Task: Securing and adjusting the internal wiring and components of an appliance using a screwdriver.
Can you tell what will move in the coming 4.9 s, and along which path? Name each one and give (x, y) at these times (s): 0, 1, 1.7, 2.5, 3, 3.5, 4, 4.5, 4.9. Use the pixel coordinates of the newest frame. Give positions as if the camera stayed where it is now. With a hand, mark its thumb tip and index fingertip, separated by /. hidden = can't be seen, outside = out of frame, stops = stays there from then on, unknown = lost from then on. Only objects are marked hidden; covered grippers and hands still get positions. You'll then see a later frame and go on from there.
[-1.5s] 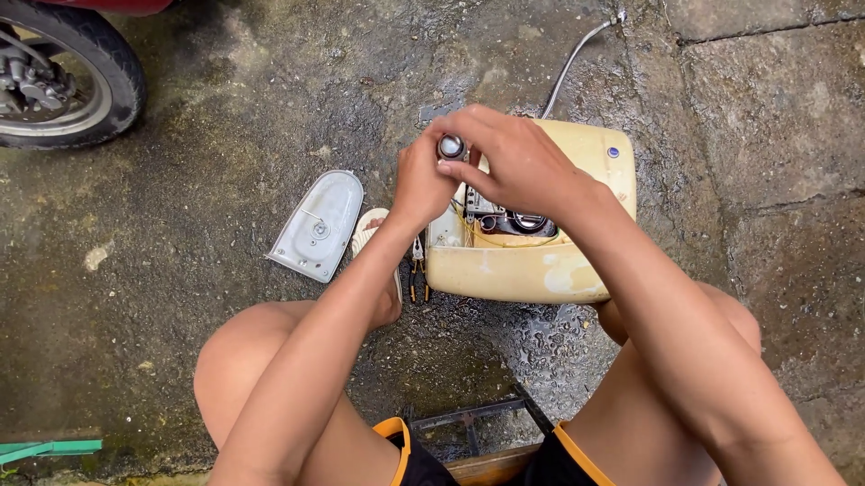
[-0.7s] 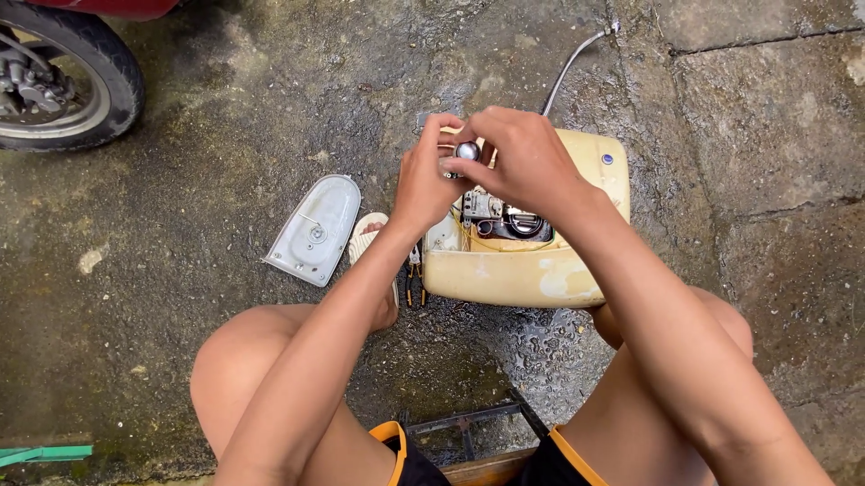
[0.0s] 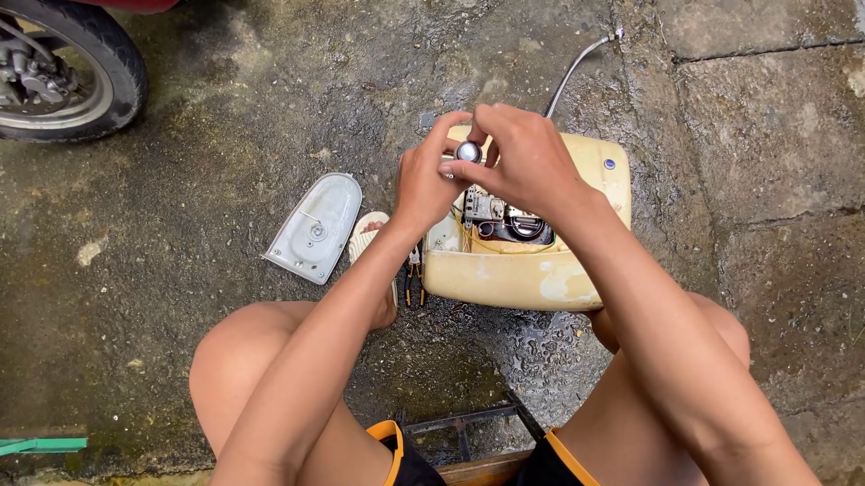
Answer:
left hand: (469, 174)/(468, 116) (482, 168)/(476, 111) (474, 178)/(477, 112) (475, 180)/(479, 119) (477, 176)/(480, 111) (477, 178)/(479, 141) (472, 173)/(481, 138) (473, 178)/(475, 141) (428, 151)/(427, 116)
right hand: (452, 165)/(471, 140) (447, 168)/(458, 148) (455, 171)/(458, 150) (454, 167)/(490, 146) (457, 172)/(476, 152) (448, 167)/(491, 149) (449, 173)/(453, 147) (467, 172)/(480, 153) (477, 161)/(483, 146)

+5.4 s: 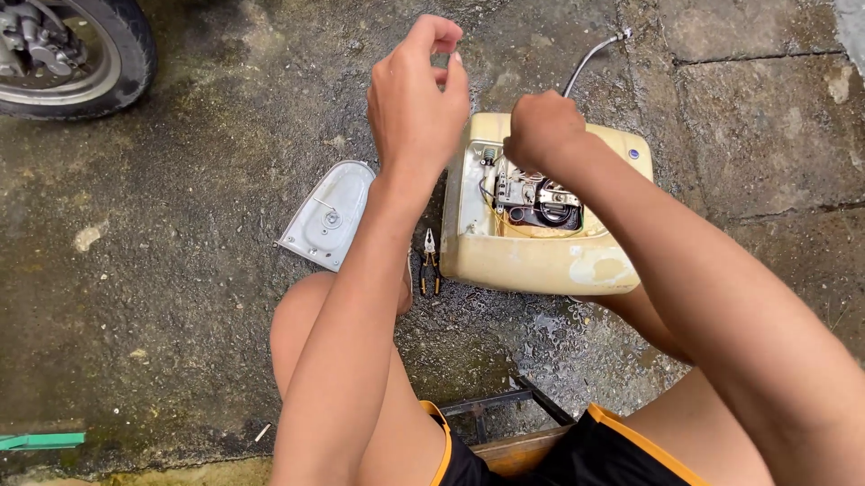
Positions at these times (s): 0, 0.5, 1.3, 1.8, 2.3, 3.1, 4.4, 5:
left hand: (453, 66)/(461, 45) (448, 71)/(456, 58) (471, 82)/(477, 72) (476, 78)/(484, 71) (482, 81)/(489, 76) (485, 85)/(492, 79) (482, 76)/(490, 71) (472, 81)/(481, 75)
right hand: (505, 143)/(526, 142) (512, 129)/(522, 144) (511, 138)/(511, 138) (505, 130)/(524, 151) (497, 161)/(523, 145) (509, 149)/(535, 160) (506, 132)/(523, 140) (503, 148)/(528, 118)

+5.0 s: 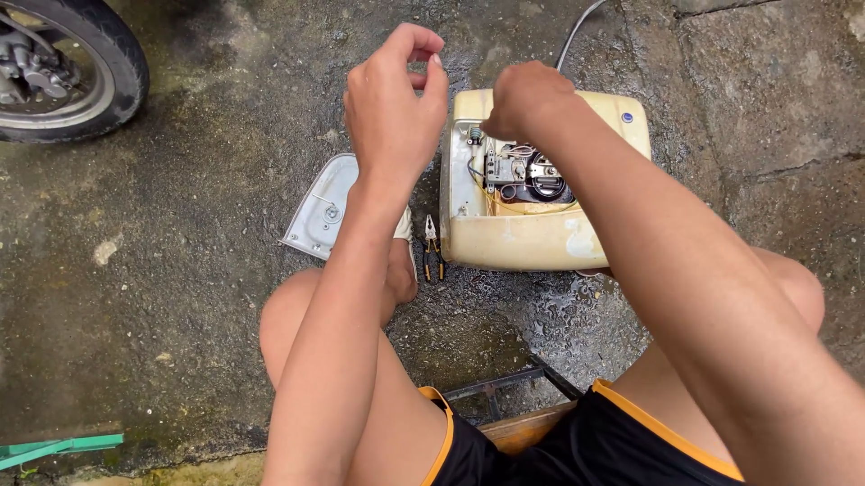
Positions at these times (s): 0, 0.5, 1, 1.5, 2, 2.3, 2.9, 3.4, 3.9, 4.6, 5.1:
grey and blue handled screwdriver: hidden hidden hidden (486, 146) (494, 145) (519, 135) (580, 110) (614, 119) (655, 92) (676, 85) (675, 84)
left hand: (432, 64)/(440, 56) (431, 69)/(439, 61) (438, 74)/(446, 66) (438, 75)/(446, 66) (441, 89)/(449, 78) (488, 154)/(489, 113) (532, 140)/(539, 120) (547, 126)/(552, 89) (471, 175)/(462, 172) (463, 178)/(468, 173) (465, 177)/(472, 176)
right hand: (484, 128)/(509, 95) (471, 135)/(503, 91) (486, 120)/(499, 110) (486, 120)/(497, 96) (496, 114)/(502, 120) (500, 110)/(512, 127) (555, 145)/(551, 116) (582, 134)/(575, 105) (621, 107)/(614, 89) (638, 96)/(633, 79) (635, 96)/(630, 80)

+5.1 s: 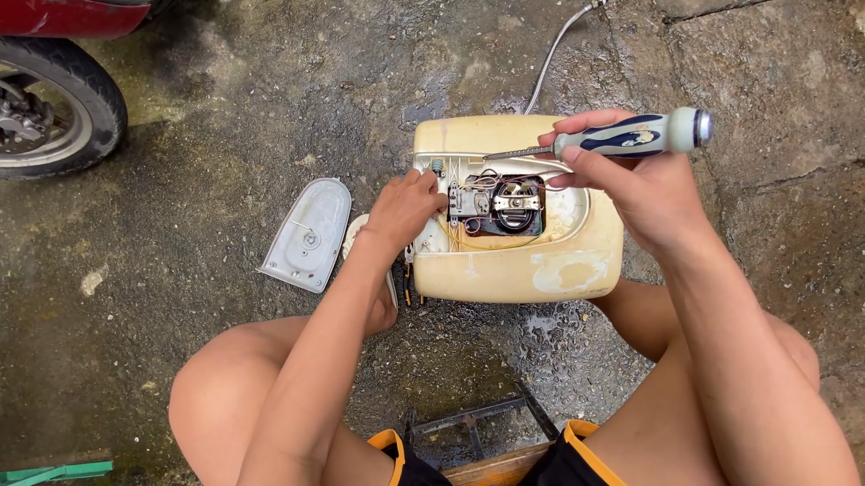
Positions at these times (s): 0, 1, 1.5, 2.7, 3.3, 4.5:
grey and blue handled screwdriver: (605, 139) (605, 140) (605, 147) (543, 175) (606, 220) (730, 98)
left hand: (429, 209)/(437, 208) (436, 200)/(440, 201) (438, 198)/(442, 192) (263, 261)/(267, 258) (317, 282)/(314, 280) (554, 208)/(557, 211)
right hand: (563, 152)/(560, 132) (562, 154)/(560, 133) (558, 162)/(555, 143) (530, 190)/(523, 166) (631, 226)/(611, 204) (676, 100)/(682, 78)

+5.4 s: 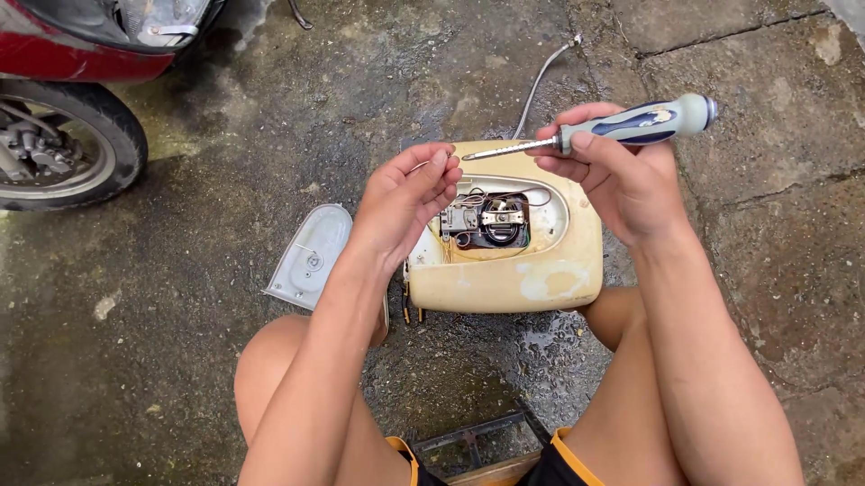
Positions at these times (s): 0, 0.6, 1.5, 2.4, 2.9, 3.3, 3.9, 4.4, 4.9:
grey and blue handled screwdriver: (601, 131) (565, 124) (552, 122) (551, 124) (516, 147) (459, 167) (445, 182) (450, 172) (445, 181)
small metal screw: (456, 159) (440, 148) (442, 166) (440, 174) (446, 206) hidden hidden hidden hidden
left hand: (443, 162)/(448, 151) (433, 155)/(435, 144) (439, 172)/(439, 162) (442, 176)/(445, 166) (442, 211)/(452, 198) (441, 216)/(446, 214) (436, 215)/(438, 213) (459, 196)/(442, 160) (448, 196)/(446, 165)
right hand: (573, 140)/(562, 121) (537, 127)/(527, 116) (516, 133)/(512, 121) (521, 131)/(514, 123) (483, 171)/(483, 159) (447, 196)/(454, 193) (439, 205)/(448, 200) (448, 195)/(459, 199) (458, 186)/(431, 167)

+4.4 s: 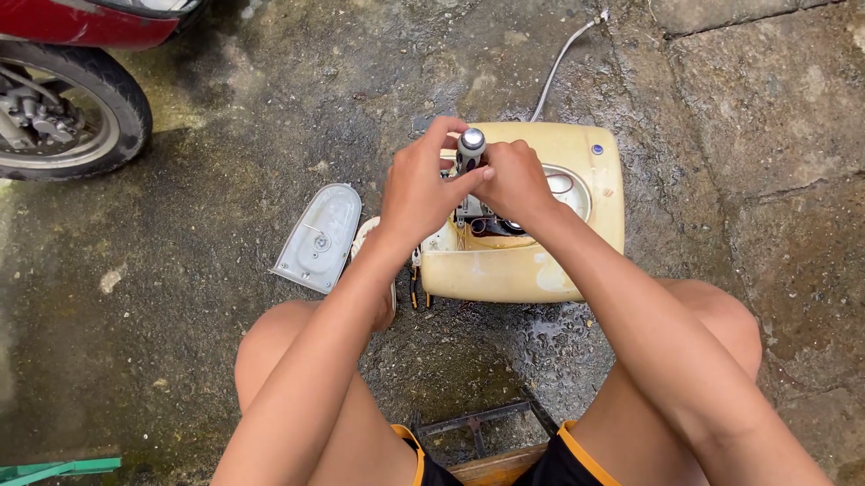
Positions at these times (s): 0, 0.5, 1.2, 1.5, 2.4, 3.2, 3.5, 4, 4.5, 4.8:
grey and blue handled screwdriver: (470, 153) (467, 161) (470, 168) (464, 168) stops
left hand: (481, 177)/(464, 138) (468, 178)/(467, 145) (478, 192)/(472, 147) (472, 193)/(469, 143) (468, 192)/(463, 142) (463, 191)/(459, 135) (468, 192)/(458, 133) (461, 189)/(462, 134) (462, 188)/(460, 128) (470, 192)/(461, 128)
right hand: (466, 177)/(476, 182) (483, 167)/(455, 146) (453, 173)/(475, 155) (456, 175)/(466, 158) (455, 178)/(467, 153) (453, 181)/(456, 153) (456, 180)/(468, 157) (455, 180)/(463, 152) (456, 178)/(454, 151) (459, 181)/(459, 156)

